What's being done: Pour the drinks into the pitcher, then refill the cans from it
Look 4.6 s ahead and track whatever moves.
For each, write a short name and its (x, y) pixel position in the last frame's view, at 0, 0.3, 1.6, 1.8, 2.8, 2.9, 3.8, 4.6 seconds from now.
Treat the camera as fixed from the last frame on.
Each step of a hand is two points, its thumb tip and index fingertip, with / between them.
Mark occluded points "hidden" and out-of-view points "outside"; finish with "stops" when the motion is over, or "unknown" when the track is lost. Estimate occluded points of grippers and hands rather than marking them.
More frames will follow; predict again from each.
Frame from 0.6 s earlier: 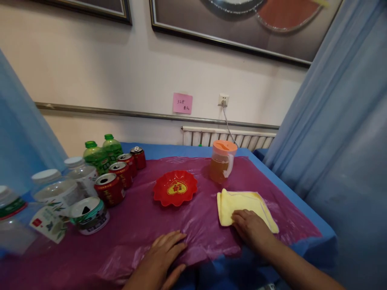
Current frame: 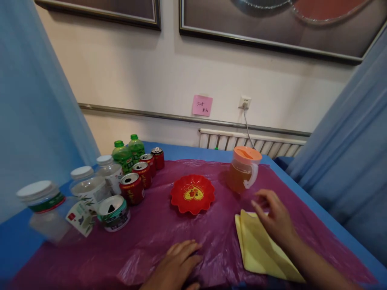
clear pitcher with orange lid: (243, 170) (243, 169) (244, 168) (244, 168) (244, 168) (244, 168) (242, 167) (229, 153)
green drink can: (114, 213) (114, 213) (113, 215) (139, 209) (205, 196) (203, 197) (191, 183) (190, 186)
left hand: (195, 286)/(208, 261) (183, 268)/(191, 249) (128, 209)/(98, 201) (154, 209)/(126, 191) (206, 209)/(206, 184) (204, 207)/(204, 183) (196, 188)/(190, 174) (196, 192)/(191, 177)
right hand: (254, 210)/(253, 205) (250, 171)/(251, 174) (217, 203)/(211, 201) (212, 205)/(211, 196) (205, 211)/(209, 182) (205, 211)/(210, 180) (250, 165)/(249, 173) (255, 136)/(254, 148)

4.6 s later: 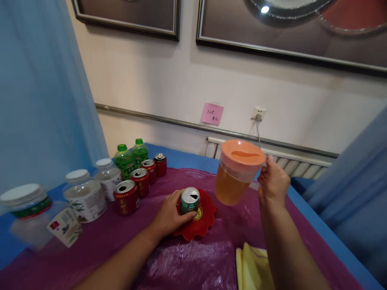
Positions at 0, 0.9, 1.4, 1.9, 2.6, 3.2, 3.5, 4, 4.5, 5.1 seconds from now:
clear pitcher with orange lid: (236, 172) (233, 197) (231, 201) (231, 205) (230, 207) (229, 209) (230, 210) (231, 211) stops
green drink can: (190, 201) (191, 206) (191, 205) (191, 205) (192, 206) (192, 206) (191, 207) stops
left hand: (194, 212)/(191, 193) (196, 219)/(193, 194) (195, 219)/(193, 195) (195, 219)/(193, 195) (196, 221)/(194, 197) (197, 222)/(194, 198) (197, 223)/(195, 198) (198, 225)/(195, 200) stops
right hand: (270, 156)/(268, 170) (249, 170)/(256, 186) (243, 173)/(253, 188) (240, 175)/(251, 190) (237, 178)/(247, 191) (235, 180)/(248, 192) (234, 181)/(248, 193) stops

